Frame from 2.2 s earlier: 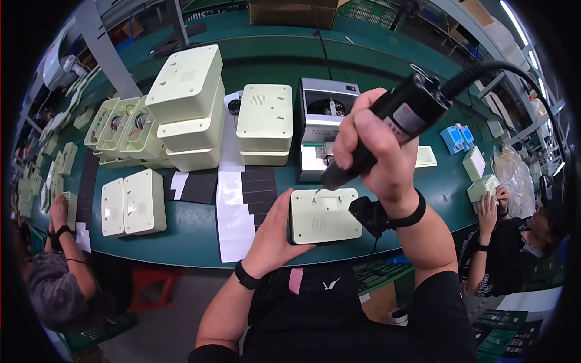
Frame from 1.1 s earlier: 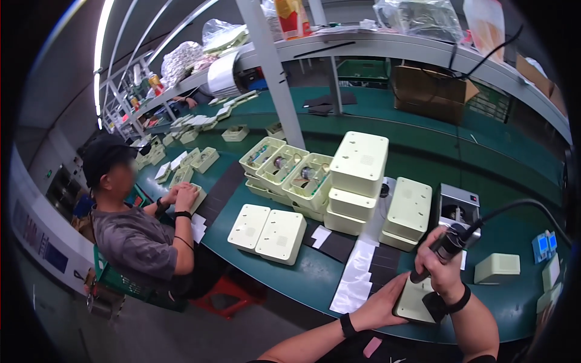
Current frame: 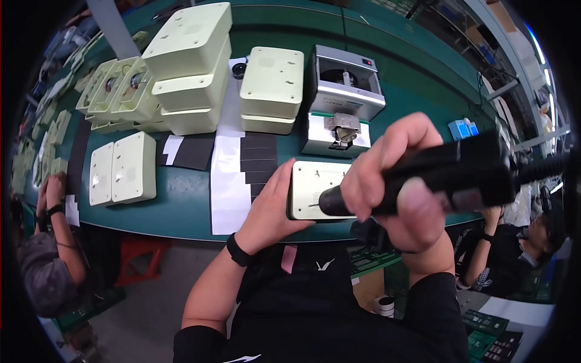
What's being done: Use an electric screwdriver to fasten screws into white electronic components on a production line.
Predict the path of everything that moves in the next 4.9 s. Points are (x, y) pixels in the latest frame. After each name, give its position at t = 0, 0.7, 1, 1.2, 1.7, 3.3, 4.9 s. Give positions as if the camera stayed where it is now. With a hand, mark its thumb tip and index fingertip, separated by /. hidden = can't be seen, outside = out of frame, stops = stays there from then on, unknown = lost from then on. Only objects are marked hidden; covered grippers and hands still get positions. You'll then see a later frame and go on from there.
black electric screwdriver: (427, 180) (354, 194) (352, 207) (348, 210) (430, 151) (430, 202) (420, 195)
white plastic speaker housing: (320, 190) (305, 189) (304, 188) (303, 187) (323, 195) stops
right hand: (403, 182)/(388, 145) (298, 216)/(312, 178) (298, 228)/(311, 189) (294, 229)/(308, 192) (384, 158)/(381, 133) (414, 204)/(414, 184) (387, 200)/(394, 179)

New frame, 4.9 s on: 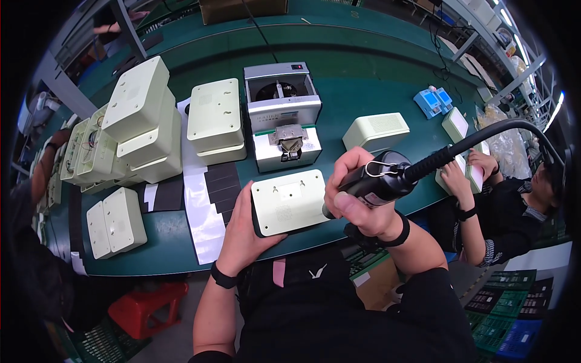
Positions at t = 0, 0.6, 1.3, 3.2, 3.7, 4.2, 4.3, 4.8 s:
black electric screwdriver: (370, 184) (486, 181) (456, 246) (362, 97) (360, 104) (355, 117) (350, 129) (343, 123)
white plastic speaker housing: (290, 203) (306, 205) (387, 127) hidden hidden hidden hidden hidden
white plastic speaker housing: (136, 96) (136, 96) (136, 96) (286, 205) stops
left hand: (283, 234)/(253, 181) (272, 227)/(260, 184) (371, 145)/(372, 123) (282, 239)/(244, 182) stops
right hand: (332, 200)/(339, 175) (505, 182)/(471, 157) (461, 263)/(446, 234) (318, 85)/(319, 87) (334, 95)/(332, 96) (327, 113)/(329, 111) (322, 125)/(325, 122) (318, 122)/(322, 115)

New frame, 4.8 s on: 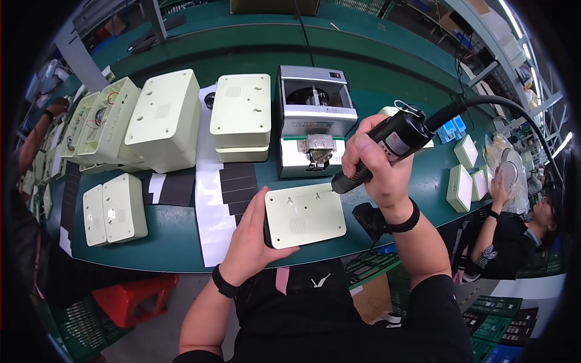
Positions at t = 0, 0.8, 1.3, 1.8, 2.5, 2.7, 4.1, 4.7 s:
black electric screwdriver: (386, 148) (401, 105) (383, 133) (340, 146) (389, 98) (405, 126) (388, 175) (389, 102)
white plastic speaker housing: (305, 216) (327, 215) (322, 217) (312, 219) (326, 217) stops
left hand: (294, 248)/(266, 188) (315, 245)/(293, 185) stops
right hand: (363, 142)/(364, 135) (365, 86)/(364, 85) (344, 123)/(339, 119) (295, 156)/(303, 143) (365, 78)/(360, 81) (382, 107)/(374, 109) (355, 177)/(359, 164) (369, 83)/(365, 81)

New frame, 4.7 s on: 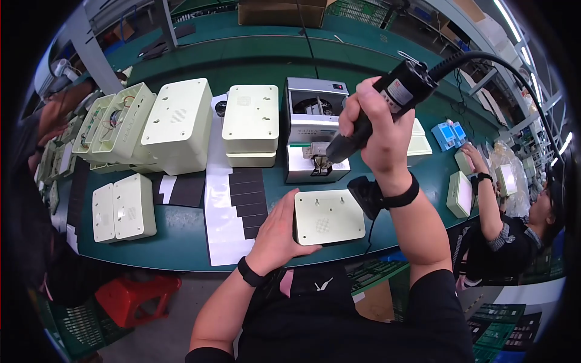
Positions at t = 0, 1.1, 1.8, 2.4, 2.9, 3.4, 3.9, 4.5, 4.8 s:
black electric screwdriver: (383, 109) (351, 231) (384, 111) (439, 212) (422, 220) (449, 200) (474, 238) (463, 260) (447, 252)
white plastic speaker housing: (329, 217) (312, 213) (329, 218) (328, 216) (328, 214) (330, 216) (353, 201) (422, 169) (425, 171)
right hand: (365, 92)/(362, 91) (305, 250)/(317, 219) (368, 96)/(365, 94) (442, 209)/(430, 192) (411, 223)/(409, 206) (453, 197)/(436, 183) (479, 235)/(470, 221) (463, 263)/(454, 247) (452, 250)/(441, 236)

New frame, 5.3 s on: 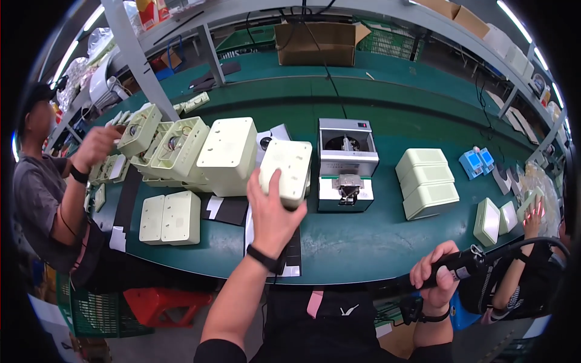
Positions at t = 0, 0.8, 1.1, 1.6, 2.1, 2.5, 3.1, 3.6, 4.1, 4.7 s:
black electric screwdriver: (440, 272) (414, 153) (389, 140) (412, 156) (416, 178) (412, 177) (396, 177) (412, 161) (378, 166) (345, 178)
white plastic speaker housing: (286, 171) (343, 238) (341, 242) (338, 241) (335, 239) (335, 240) (335, 243) (337, 240) (344, 239) (337, 244)
left hand: (298, 204)/(276, 173) (332, 271)/(334, 237) (333, 274)/(330, 244) (328, 270)/(327, 224) (322, 268)/(302, 215) (322, 267)/(303, 216) (322, 269)/(303, 219) (323, 267)/(307, 215) (331, 264)/(321, 212) (331, 266)/(323, 214)
right hand: (441, 268)/(436, 255) (395, 138)/(394, 138) (365, 127)/(364, 134) (394, 139)/(388, 140) (409, 165)/(401, 158) (406, 166)/(399, 160) (374, 178)/(378, 173) (387, 152)/(387, 150) (345, 163)/(348, 158) (313, 190)/(321, 178)

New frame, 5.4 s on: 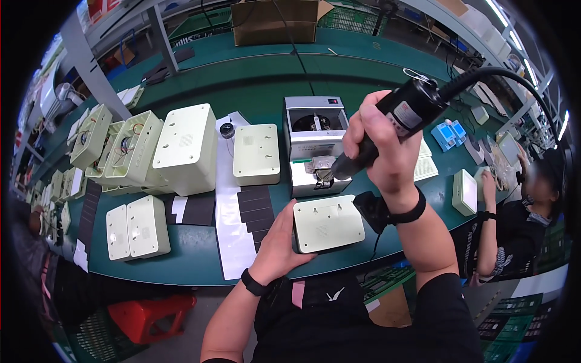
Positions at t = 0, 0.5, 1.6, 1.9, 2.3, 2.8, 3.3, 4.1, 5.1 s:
black electric screwdriver: (392, 125) (395, 157) (391, 157) (375, 120) (375, 203) (333, 231) (397, 146) (432, 211) (410, 206)
white plastic speaker housing: (329, 223) (326, 223) (328, 225) (329, 224) (316, 222) (306, 216) (328, 224) hidden (325, 222)
right hand: (362, 111)/(359, 116) (364, 151)/(363, 146) (364, 150)/(362, 142) (349, 115)/(349, 111) (336, 218)/(338, 191) (290, 250)/(299, 225) (363, 142)/(359, 136) (434, 207)/(425, 189) (391, 207)/(394, 193)

